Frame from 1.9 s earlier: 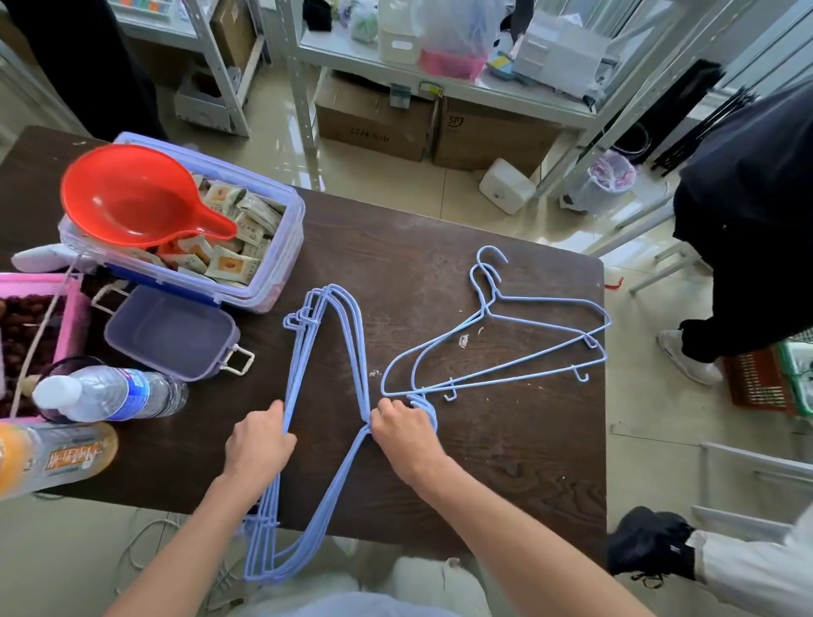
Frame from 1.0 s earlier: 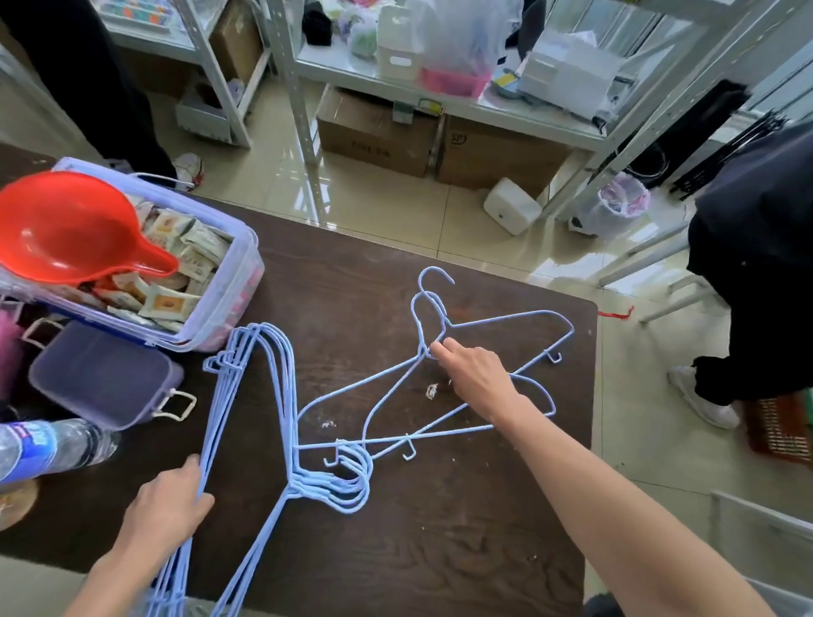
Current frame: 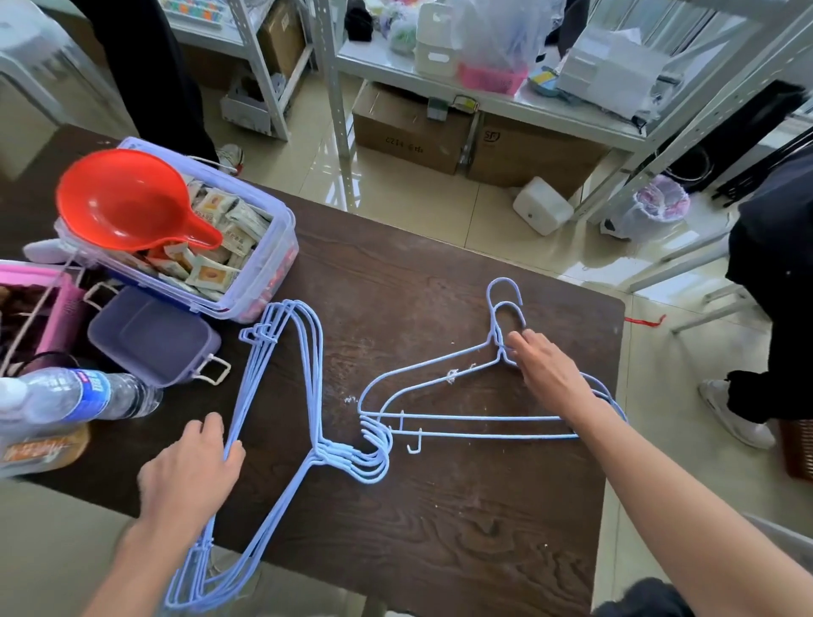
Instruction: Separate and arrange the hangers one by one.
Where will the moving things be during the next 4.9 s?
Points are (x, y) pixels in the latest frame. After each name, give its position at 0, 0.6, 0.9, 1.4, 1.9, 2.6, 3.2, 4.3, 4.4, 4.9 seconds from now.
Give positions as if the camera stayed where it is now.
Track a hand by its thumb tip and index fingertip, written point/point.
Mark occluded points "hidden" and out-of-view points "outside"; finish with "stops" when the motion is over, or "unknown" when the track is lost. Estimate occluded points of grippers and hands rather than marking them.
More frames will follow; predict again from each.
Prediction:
stack of blue hangers: (273, 448) (273, 458) (255, 448) stops
blue plastic hanger: (493, 382) (534, 354) (512, 307) (361, 424) (360, 404) (337, 403) (313, 387) (347, 386) (347, 408) (322, 443)
blue plastic hanger: (495, 398) (539, 370) (525, 328) (354, 479) (345, 443) (320, 436) (299, 460) (322, 458) (327, 440) (304, 471)
left hand: (240, 439)/(219, 443) (237, 470)/(228, 474) (331, 430)/(368, 469) (304, 438)/(314, 459) (304, 455)/(324, 457) (271, 452)/(290, 457) (252, 443)/(271, 446) (269, 451)/(260, 485) (285, 472)/(273, 504) (284, 473)/(298, 490)
right hand: (518, 359)/(515, 353) (553, 327)/(564, 329) (541, 305)/(549, 305) (420, 357)/(427, 365) (412, 383)/(396, 371) (405, 392)/(383, 389) (388, 420)/(368, 414) (419, 409)/(392, 401) (411, 402)/(385, 391) (378, 402)/(361, 415)

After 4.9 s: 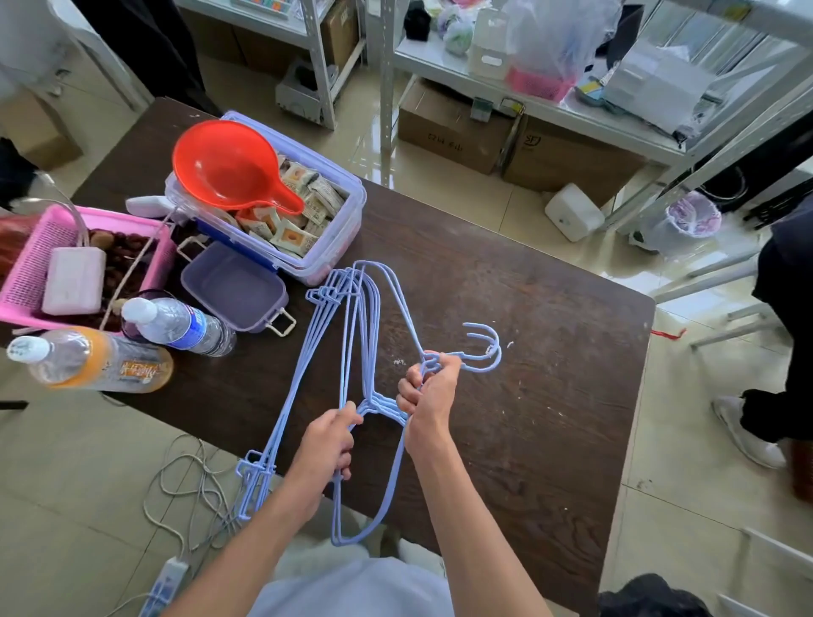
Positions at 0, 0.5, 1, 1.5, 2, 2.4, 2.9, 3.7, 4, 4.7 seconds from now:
stack of blue hangers: (328, 388) (328, 388) (325, 395) (337, 390) (402, 366) (406, 367) stops
blue plastic hanger: (385, 388) (364, 380) hidden hidden hidden hidden hidden hidden hidden hidden
blue plastic hanger: (385, 397) (361, 389) hidden hidden hidden hidden hidden hidden hidden hidden
left hand: (352, 408)/(362, 425) (310, 429)/(312, 425) (274, 445)/(269, 434) (297, 416)/(293, 408) (368, 390)/(361, 375) (364, 395)/(356, 397) (362, 393)/(354, 388) (355, 389)/(354, 380) (363, 395)/(356, 384) (371, 401)/(361, 386)
right hand: (436, 357)/(422, 365) (408, 395)/(385, 397) (388, 391)/(360, 423) (390, 387)/(394, 403) (466, 360)/(459, 396) (459, 382)/(462, 380) (460, 392)/(462, 382) (472, 378)/(461, 377) (462, 384)/(457, 357) (427, 393)/(421, 403)

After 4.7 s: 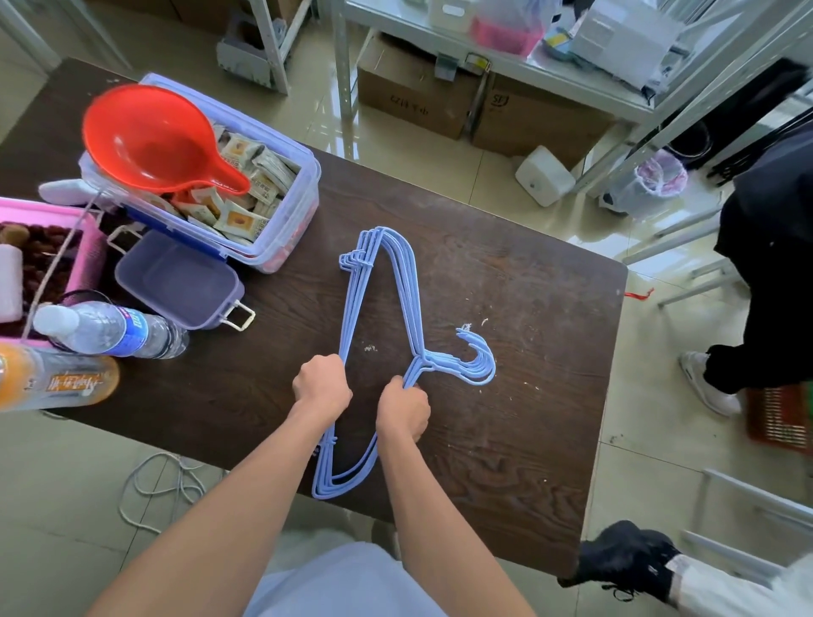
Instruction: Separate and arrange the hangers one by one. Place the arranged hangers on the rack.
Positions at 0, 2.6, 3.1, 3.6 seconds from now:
stack of blue hangers: (379, 359) (674, 559) outside outside
right hand: (402, 379)/(396, 389) outside/(663, 573) outside outside

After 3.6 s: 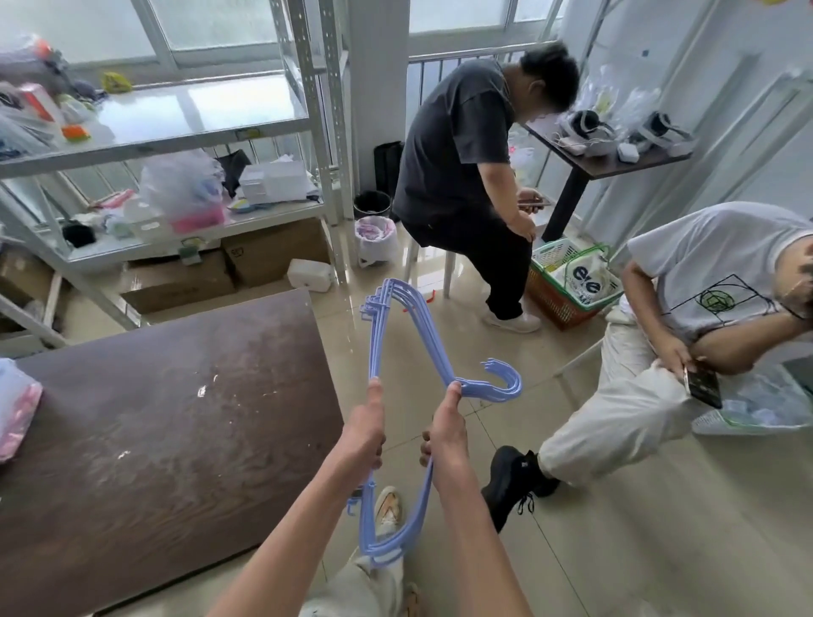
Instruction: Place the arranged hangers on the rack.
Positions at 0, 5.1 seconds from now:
stack of blue hangers: (413, 401) (215, 146)
left hand: (375, 378)/(387, 426) (195, 148)/(217, 160)
right hand: (452, 388)/(431, 432) (226, 134)/(233, 145)

